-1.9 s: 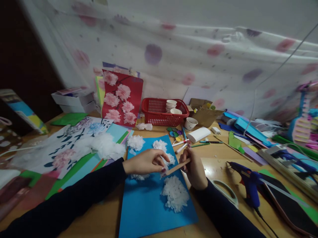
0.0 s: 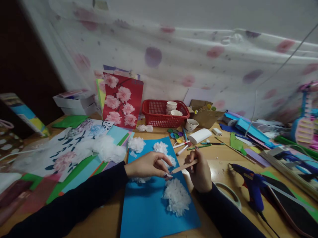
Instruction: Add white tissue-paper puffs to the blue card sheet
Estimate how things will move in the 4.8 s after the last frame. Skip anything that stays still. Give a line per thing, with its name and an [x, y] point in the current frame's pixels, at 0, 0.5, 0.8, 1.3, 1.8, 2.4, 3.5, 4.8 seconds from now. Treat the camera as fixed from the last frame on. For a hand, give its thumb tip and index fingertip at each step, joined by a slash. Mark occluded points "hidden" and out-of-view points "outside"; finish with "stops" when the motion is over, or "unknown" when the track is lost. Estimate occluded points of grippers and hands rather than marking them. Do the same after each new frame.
wooden craft stick: [184, 167] [187, 159] [184, 160] [182, 158] [181, 157] [189, 161] stops
small white tissue piece: [168, 174] [170, 162] [169, 161] [167, 155] [165, 154] [166, 153] [167, 151] [166, 157]
left hand: [171, 178]/[171, 168] [172, 168]/[170, 158] [171, 164]/[167, 155] [169, 157]/[165, 149] [166, 156]/[165, 146] [166, 153]/[163, 145] [167, 153]/[164, 143] [166, 158]/[161, 144]
right hand: [194, 147]/[192, 162] [199, 148]/[197, 159] [197, 148]/[192, 159] [196, 150]/[190, 159] [196, 150]/[190, 159] [211, 152]/[199, 163] [213, 153]/[199, 164] [213, 152]/[202, 163]

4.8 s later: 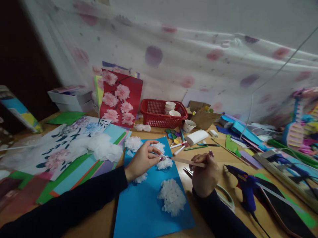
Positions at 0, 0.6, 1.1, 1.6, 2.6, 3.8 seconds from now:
wooden craft stick: [188, 162] [185, 162] [184, 163] [185, 161] [188, 166] [182, 165]
small white tissue piece: [163, 157] [166, 161] [166, 162] [165, 160] [172, 163] hidden
left hand: [163, 158]/[158, 144] [164, 162]/[161, 147] [165, 164]/[163, 148] [163, 162]/[162, 148] [170, 165]/[175, 149] [160, 149]/[166, 146]
right hand: [209, 153]/[198, 164] [204, 152]/[195, 163] [202, 150]/[195, 163] [204, 150]/[196, 161] [201, 151]/[191, 165] [196, 151]/[188, 164]

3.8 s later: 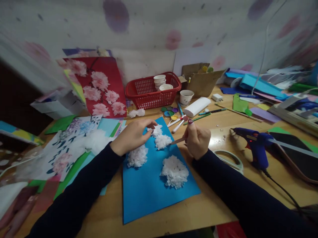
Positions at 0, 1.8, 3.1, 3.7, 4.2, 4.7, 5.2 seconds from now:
wooden craft stick: [178, 141] hidden [175, 131] [170, 143] [172, 140] [178, 141] [174, 143]
small white tissue piece: hidden hidden [125, 136] [150, 150] [151, 146] [156, 152] [155, 153]
left hand: [151, 131]/[158, 126] [101, 135]/[103, 131] [122, 138]/[128, 131] [153, 147]/[152, 145] [152, 141]/[153, 147] [155, 152]/[155, 150] [158, 153]/[160, 152]

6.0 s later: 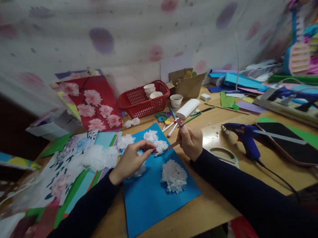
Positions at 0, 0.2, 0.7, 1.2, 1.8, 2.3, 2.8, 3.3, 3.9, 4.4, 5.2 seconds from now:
wooden craft stick: [173, 145] [174, 144] [174, 148] [173, 148] [171, 150] [168, 151] [169, 146] [171, 142] [166, 146] [167, 145] [175, 140]
small white tissue piece: [157, 151] [165, 148] [165, 150] [165, 150] [165, 148] hidden hidden hidden hidden hidden hidden
left hand: [154, 150]/[156, 149] [162, 149]/[166, 151] [162, 149]/[165, 152] [162, 150]/[162, 152] [163, 150]/[161, 151] [159, 144]/[158, 147] [120, 136]/[121, 136] [104, 147]/[105, 144] [156, 170]/[148, 134] unknown
right hand: [181, 125]/[178, 142] [182, 125]/[178, 142] [180, 131]/[179, 148] [180, 132]/[179, 150] [175, 138]/[175, 152] [173, 140]/[175, 152] [176, 132]/[175, 145] [180, 119]/[177, 136] [175, 131]/[174, 147] [172, 128]/[172, 144] [187, 121]/[184, 134]

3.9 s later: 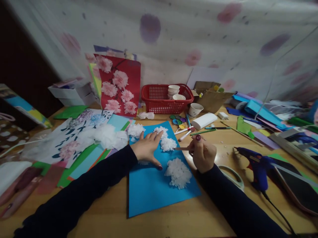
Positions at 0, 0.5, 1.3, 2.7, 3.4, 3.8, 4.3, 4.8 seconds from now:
wooden craft stick: [182, 149] [182, 148] [191, 146] [190, 147] [190, 148] [190, 148] [190, 148] [188, 137]
small white tissue piece: hidden hidden hidden hidden hidden [121, 129] [124, 130] [159, 127]
right hand: [198, 138]/[189, 152] [194, 134]/[187, 149] [210, 132]/[203, 143] [206, 130]/[198, 144] [205, 131]/[198, 144] [204, 132]/[198, 145] [204, 132]/[198, 145] [206, 128]/[198, 137]

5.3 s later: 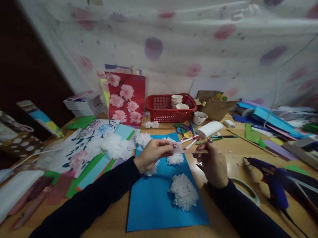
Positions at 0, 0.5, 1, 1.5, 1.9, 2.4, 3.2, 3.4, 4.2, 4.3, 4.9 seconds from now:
wooden craft stick: [194, 151] [201, 151] [192, 151] [192, 157] [192, 157] [192, 158] [196, 160] [196, 159] [197, 160] [198, 159] [198, 155]
small white tissue piece: [177, 148] [176, 145] [175, 147] [173, 147] [174, 146] [173, 147] [176, 159] [177, 158] [181, 162] [181, 161] [181, 157]
left hand: [177, 148]/[177, 147] [172, 146]/[173, 143] [171, 148]/[173, 145] [171, 147]/[174, 144] [172, 148]/[177, 143] [171, 143]/[173, 142] [181, 156]/[183, 159] [179, 155]/[182, 157] [184, 158]/[181, 159] [184, 158]/[182, 160] [180, 155]/[181, 155]
right hand: [207, 140]/[201, 151] [222, 142]/[212, 151] [213, 150]/[197, 152] [204, 160]/[192, 159] [202, 160]/[191, 158] [204, 159]/[192, 160] [218, 145]/[205, 158] [218, 145]/[207, 159] [216, 143]/[207, 157] [216, 143]/[207, 157] [218, 141]/[207, 154]

